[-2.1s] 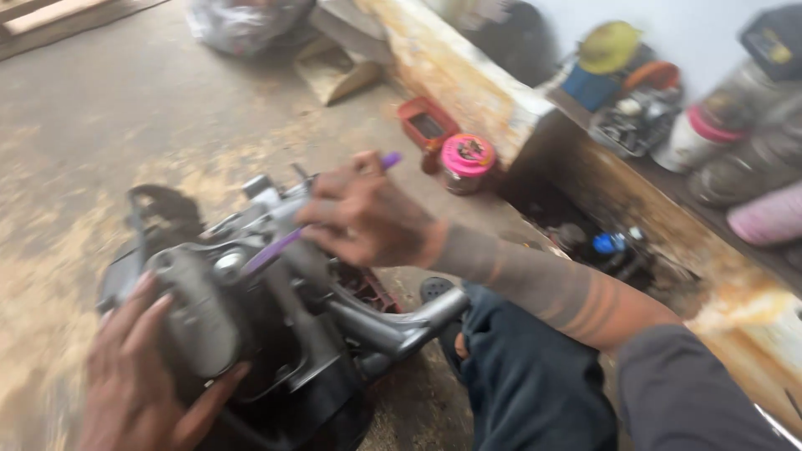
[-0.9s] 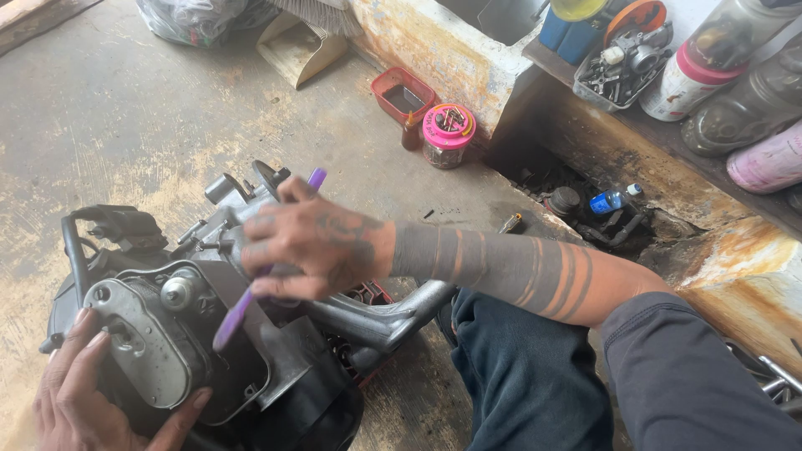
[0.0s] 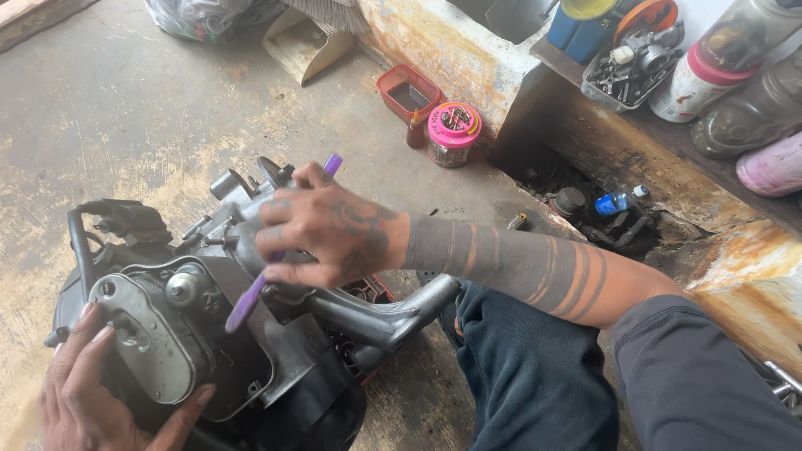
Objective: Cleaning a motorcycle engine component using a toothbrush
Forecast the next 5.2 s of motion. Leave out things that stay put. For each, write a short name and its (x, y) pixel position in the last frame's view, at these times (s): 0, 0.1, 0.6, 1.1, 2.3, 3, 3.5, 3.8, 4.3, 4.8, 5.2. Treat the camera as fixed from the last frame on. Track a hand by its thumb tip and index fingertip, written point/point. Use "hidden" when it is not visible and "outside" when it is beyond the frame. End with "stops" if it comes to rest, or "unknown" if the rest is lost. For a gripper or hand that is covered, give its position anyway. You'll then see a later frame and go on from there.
purple toothbrush: (283, 243) (284, 248) (287, 237) (285, 245) (293, 233) (289, 265) (297, 249) (302, 249) (305, 248) (299, 282) (299, 268)
right hand: (266, 275)/(281, 269) (268, 276)/(282, 267) (270, 270)/(287, 267) (272, 275)/(286, 268) (281, 269)/(290, 258) (278, 296)/(278, 285) (288, 281)/(287, 273) (293, 280)/(293, 271) (297, 287)/(299, 276) (298, 313)/(293, 303) (299, 312)/(297, 304)

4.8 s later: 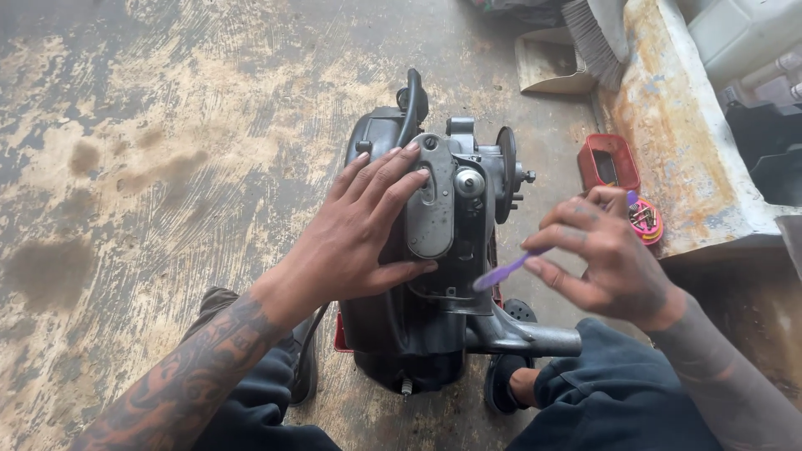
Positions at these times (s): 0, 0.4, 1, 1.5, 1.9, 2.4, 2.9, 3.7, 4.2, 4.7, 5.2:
purple toothbrush: (555, 243) (566, 234) (542, 292) (550, 294) (547, 262) (554, 250) (556, 253) (565, 220) (571, 222) (572, 215) (553, 224)
right hand: (533, 264)/(530, 254) (535, 264)/(530, 257) (515, 306)/(516, 294) (525, 304)/(534, 300) (530, 280)/(523, 273) (535, 275)/(534, 265) (538, 271)/(536, 261) (533, 229)/(535, 221) (541, 225)/(540, 221) (543, 220)/(548, 216) (526, 228)/(535, 223)

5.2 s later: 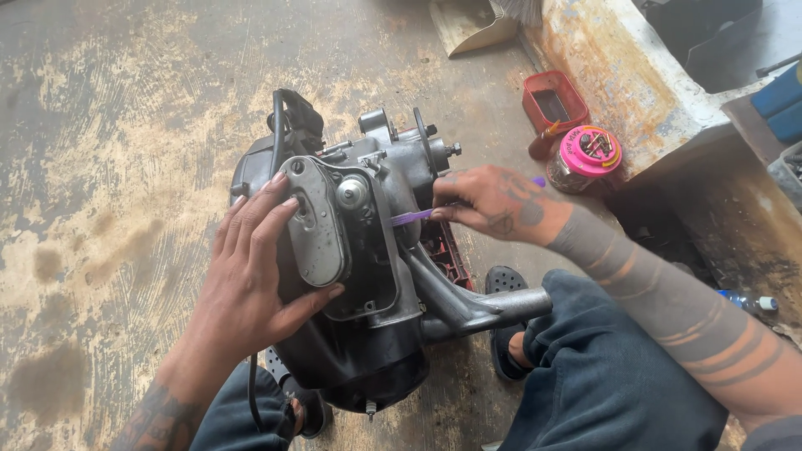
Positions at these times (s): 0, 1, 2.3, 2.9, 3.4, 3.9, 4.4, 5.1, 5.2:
purple toothbrush: (466, 203) (463, 183) (443, 158) (446, 170) (441, 171) (451, 180) (454, 162) (436, 172) (441, 171)
right hand: (441, 215)/(449, 207) (440, 186)/(444, 185) (429, 157)/(432, 158) (436, 168)/(443, 172) (430, 171)/(435, 175) (433, 187)/(436, 185) (433, 169)/(437, 167) (431, 176)/(422, 172) (431, 174)/(424, 172)

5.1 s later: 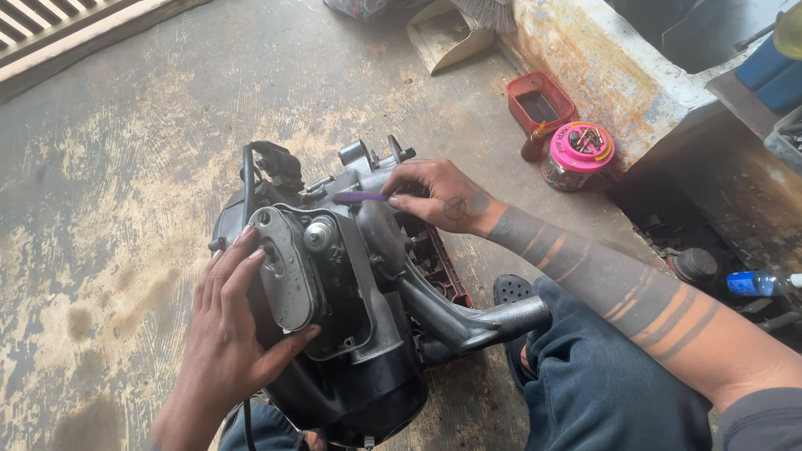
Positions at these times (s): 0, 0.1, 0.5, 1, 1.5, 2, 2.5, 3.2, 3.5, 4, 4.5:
purple toothbrush: (401, 198) (407, 195) (420, 176) (387, 193) (409, 187) (399, 174) (407, 177) (409, 193) (427, 186) (400, 196) (400, 205)
right hand: (396, 203)/(388, 200) (398, 200)/(391, 199) (405, 182)/(404, 184) (384, 193)/(382, 200) (397, 193)/(387, 190) (388, 176)/(383, 173) (390, 184)/(385, 182) (405, 195)/(400, 197) (410, 192)/(407, 195) (393, 188)/(387, 186) (404, 210)/(401, 205)

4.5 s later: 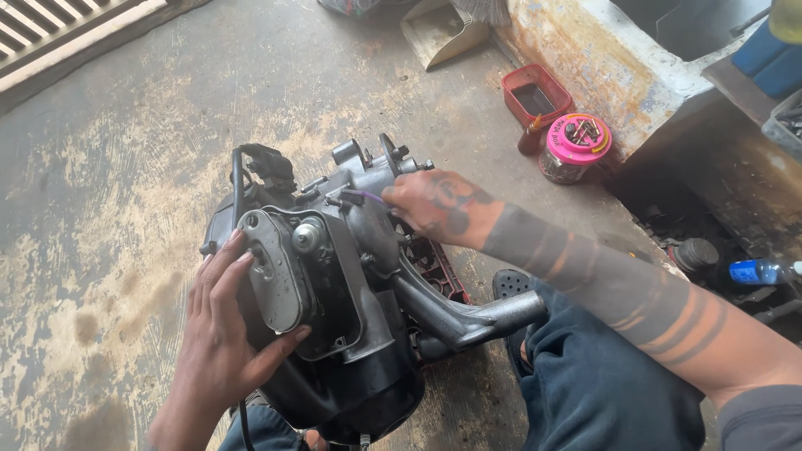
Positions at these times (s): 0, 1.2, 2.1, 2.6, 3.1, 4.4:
purple toothbrush: (395, 204) (437, 242) (427, 245) (439, 236) (450, 241) (485, 277)
right hand: (398, 210)/(395, 205) (427, 241)/(425, 232) (435, 246)/(429, 243) (443, 234)/(435, 227) (455, 247)/(438, 252) (488, 259)/(479, 276)

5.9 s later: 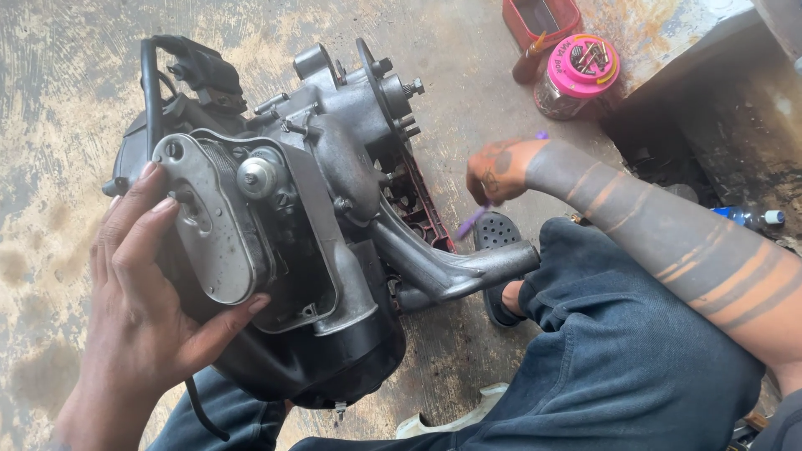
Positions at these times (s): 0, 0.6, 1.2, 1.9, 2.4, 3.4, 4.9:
purple toothbrush: (499, 189) (424, 196) (447, 215) (424, 194) (455, 242) (495, 226) (382, 279)
left hand: (266, 292)/(172, 203) (268, 293)/(176, 201) (270, 292)/(179, 202) (266, 293)/(176, 203) (265, 287)/(178, 201) (272, 288)/(181, 207) (260, 333)/(155, 246)
right hand: (497, 203)/(483, 210) (429, 203)/(420, 202) (451, 217)/(439, 217) (409, 221)/(410, 218) (436, 246)/(437, 239) (478, 249)/(475, 236) (385, 314)/(356, 268)

